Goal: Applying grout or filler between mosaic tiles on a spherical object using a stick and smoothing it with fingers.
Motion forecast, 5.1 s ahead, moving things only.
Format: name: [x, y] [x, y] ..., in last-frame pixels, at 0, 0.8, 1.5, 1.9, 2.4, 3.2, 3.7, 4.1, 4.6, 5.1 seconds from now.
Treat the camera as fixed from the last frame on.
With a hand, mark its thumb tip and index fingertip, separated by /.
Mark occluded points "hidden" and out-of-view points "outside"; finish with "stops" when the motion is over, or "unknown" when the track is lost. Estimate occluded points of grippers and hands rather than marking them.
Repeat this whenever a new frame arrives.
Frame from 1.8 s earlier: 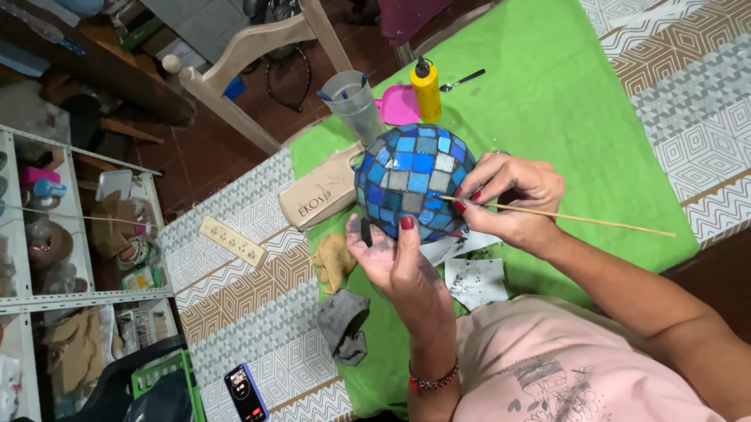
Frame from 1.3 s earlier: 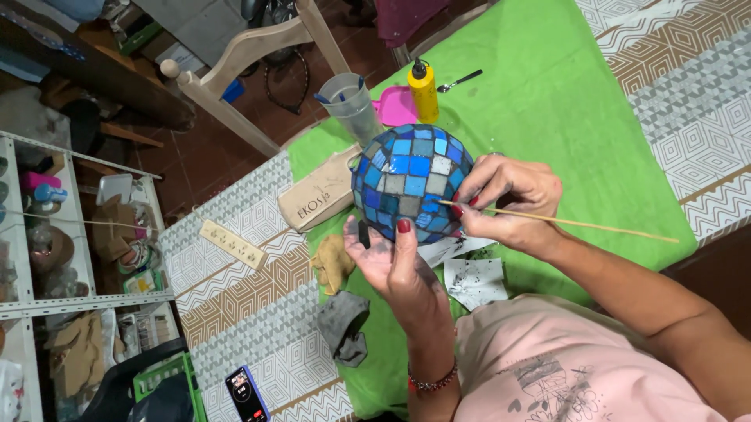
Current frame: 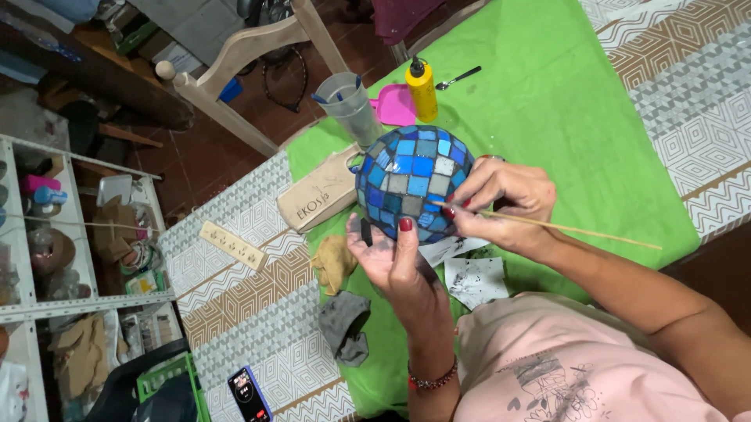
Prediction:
long thin wooden stick: [547, 225] [553, 228] [555, 215] [585, 184] [617, 191] [564, 240] [561, 235] [562, 234] [557, 238] [551, 252]
left hand: [413, 216]/[353, 209] [409, 214]/[353, 207] [408, 212]/[354, 204] [387, 218]/[353, 203] [370, 212]/[354, 195] [370, 213]/[365, 184] [371, 220]/[362, 184] [371, 220]/[363, 184] stops
right hand: [442, 203]/[466, 216] [445, 204]/[470, 217] [446, 205]/[474, 216] [508, 161]/[524, 169] [561, 151]/[509, 133] [455, 220]/[479, 224] [452, 212]/[475, 223] [460, 203]/[482, 215] [453, 209]/[476, 219] [450, 218]/[472, 230]

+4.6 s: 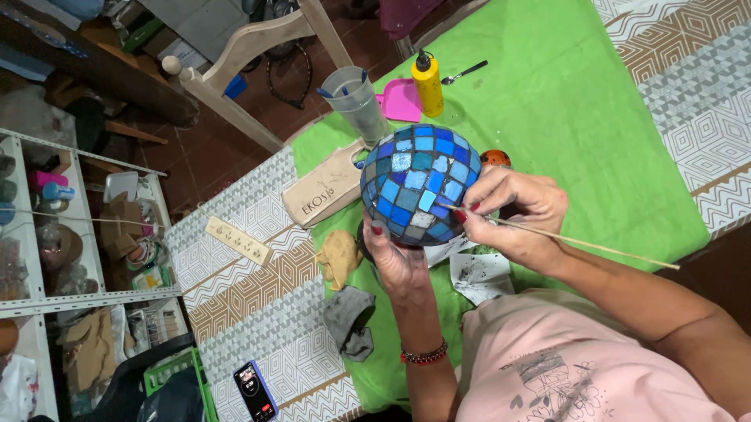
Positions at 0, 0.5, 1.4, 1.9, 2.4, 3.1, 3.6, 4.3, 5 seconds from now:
blue mosaic tiled sphere: [420, 184] [422, 183] [420, 188] [419, 190] [417, 192] [417, 192] [421, 196] [429, 201] [429, 201]
long thin wooden stick: [559, 237] [553, 251] [557, 236] [557, 242] [541, 225] [522, 249] [528, 253] [555, 123] [474, 86]
left hand: [373, 220]/[367, 183] [373, 216]/[370, 182] [368, 220]/[379, 189] [368, 232]/[366, 203] [363, 223]/[368, 195] [360, 228]/[362, 191] [373, 237]/[363, 191] [365, 230]/[364, 202] [368, 225]/[365, 194]
right hand: [455, 208]/[478, 219] [451, 217]/[474, 230] [466, 205]/[488, 215] [459, 220]/[485, 228] [486, 204]/[486, 202] [491, 225]/[474, 193] [516, 238]/[479, 223] [462, 174]/[470, 161] [445, 145]/[443, 130]

